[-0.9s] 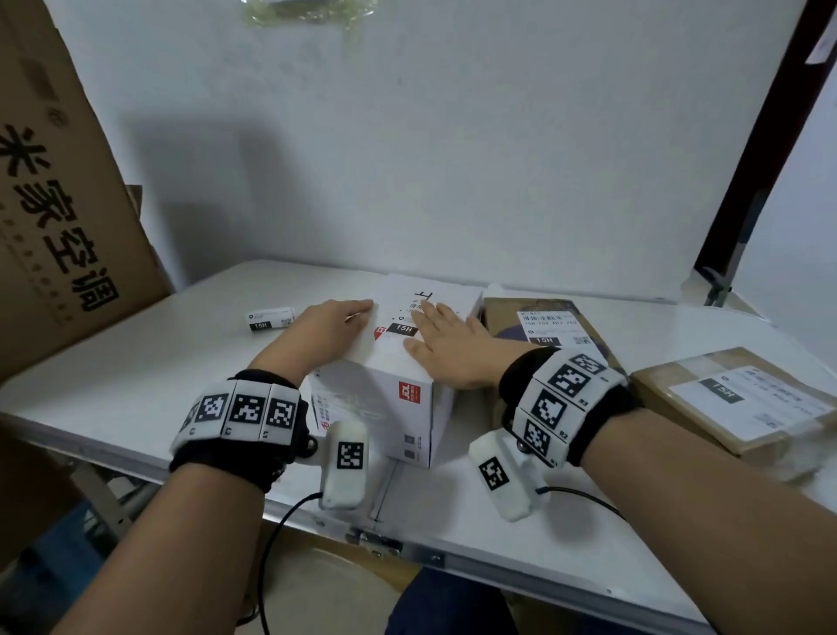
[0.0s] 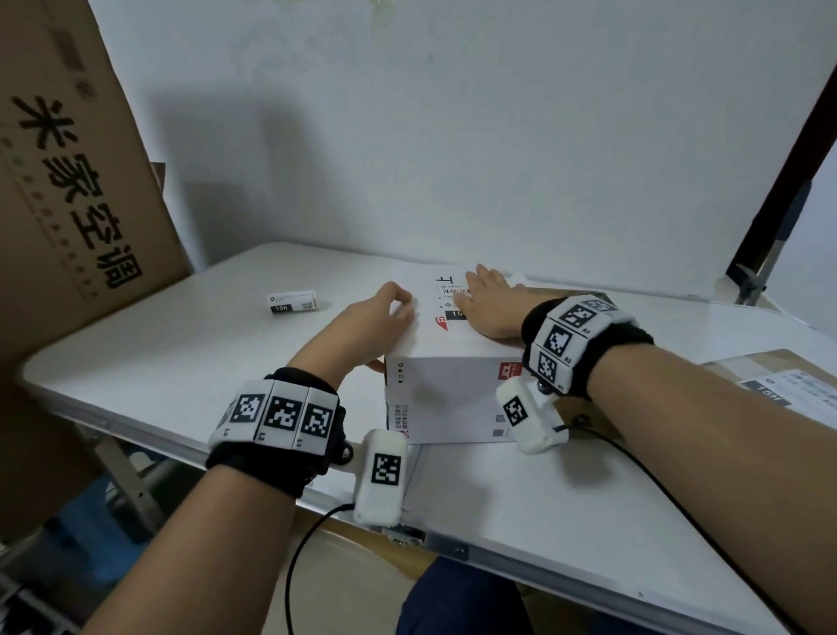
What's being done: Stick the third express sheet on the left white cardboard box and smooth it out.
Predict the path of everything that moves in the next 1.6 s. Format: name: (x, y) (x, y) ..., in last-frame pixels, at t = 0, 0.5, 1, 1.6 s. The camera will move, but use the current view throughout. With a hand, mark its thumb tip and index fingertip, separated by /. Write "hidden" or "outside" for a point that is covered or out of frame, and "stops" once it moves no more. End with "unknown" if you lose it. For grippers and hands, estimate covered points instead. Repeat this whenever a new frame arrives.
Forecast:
left hand: (413, 303)/(414, 302) (410, 302)/(409, 300) (411, 300)/(415, 300) (422, 290)/(427, 290)
right hand: (459, 294)/(474, 272) (441, 308)/(454, 282) (452, 322)/(464, 297) (503, 320)/(519, 295)

